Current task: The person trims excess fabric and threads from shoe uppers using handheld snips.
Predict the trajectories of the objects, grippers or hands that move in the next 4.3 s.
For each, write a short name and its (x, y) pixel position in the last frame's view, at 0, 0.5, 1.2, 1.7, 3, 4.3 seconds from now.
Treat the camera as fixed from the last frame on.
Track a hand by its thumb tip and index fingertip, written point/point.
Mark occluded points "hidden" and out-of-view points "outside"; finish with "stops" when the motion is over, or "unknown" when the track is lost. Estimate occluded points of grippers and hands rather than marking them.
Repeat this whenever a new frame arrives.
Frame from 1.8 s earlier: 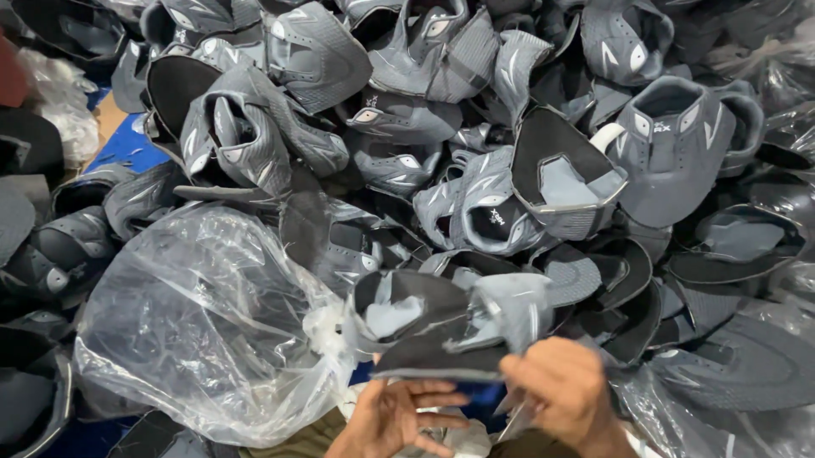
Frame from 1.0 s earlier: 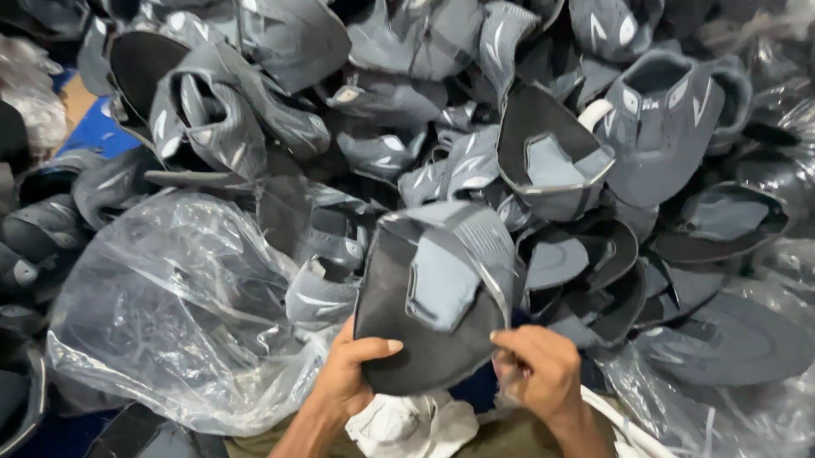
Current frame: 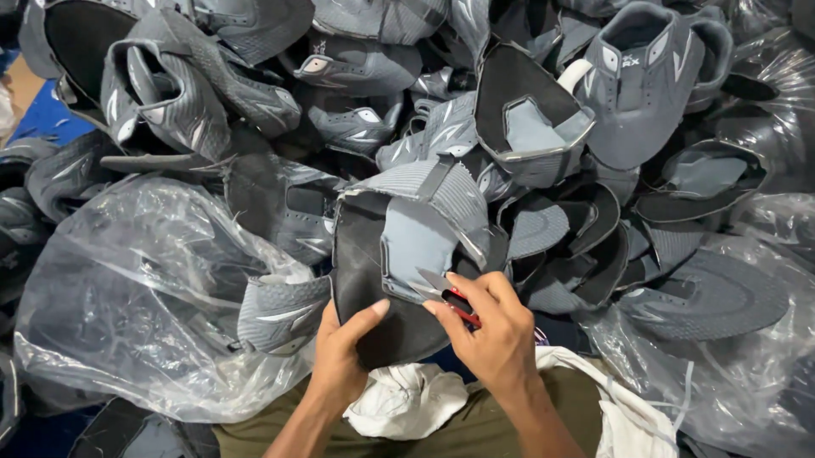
gray shoe upper with black lining: (410, 258) (397, 247) stops
left hand: (379, 312)/(377, 282) (384, 293)/(375, 280) (390, 297)/(381, 285) stops
right hand: (431, 302)/(452, 275) (433, 310)/(453, 289) (430, 310)/(448, 295) (427, 307)/(444, 294) (429, 311)/(451, 294) (425, 311)/(447, 301)

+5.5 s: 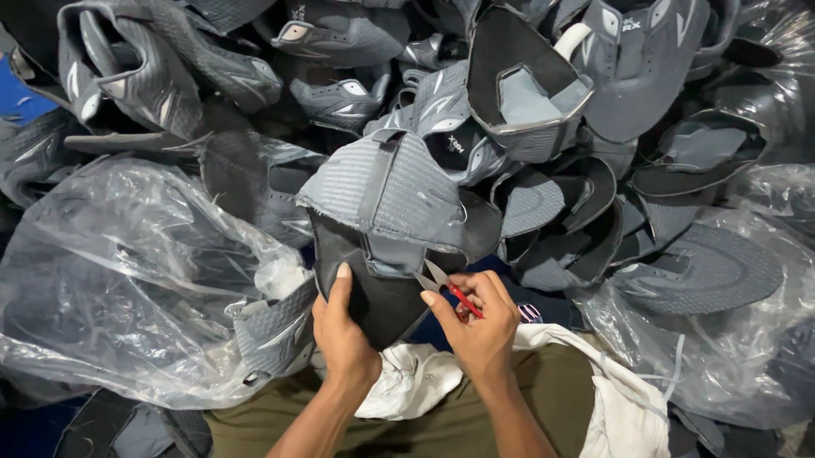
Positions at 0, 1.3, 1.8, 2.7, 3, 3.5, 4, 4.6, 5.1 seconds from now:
gray shoe upper with black lining: (382, 233) (380, 213) (402, 243) (422, 271) (420, 270) (423, 270) (414, 257) (409, 254) (409, 252)
red-handled thread snips: (451, 289) (440, 290) (505, 270) (504, 301) (498, 301) (498, 305) (515, 306) (448, 294) (447, 295)
left hand: (339, 272)/(349, 259) (366, 252)/(368, 247) (388, 280)/(386, 263) (397, 291)/(392, 269) (395, 281)/(388, 261) (399, 277)/(392, 264) (395, 268)/(383, 265) stops
right hand: (429, 292)/(452, 286) (417, 296)/(444, 278) (456, 267)/(486, 248) (470, 307)/(475, 292) (465, 305)/(473, 310) (463, 303)/(470, 306) (495, 309)/(503, 285) (438, 300)/(451, 281) (437, 297)/(449, 284)

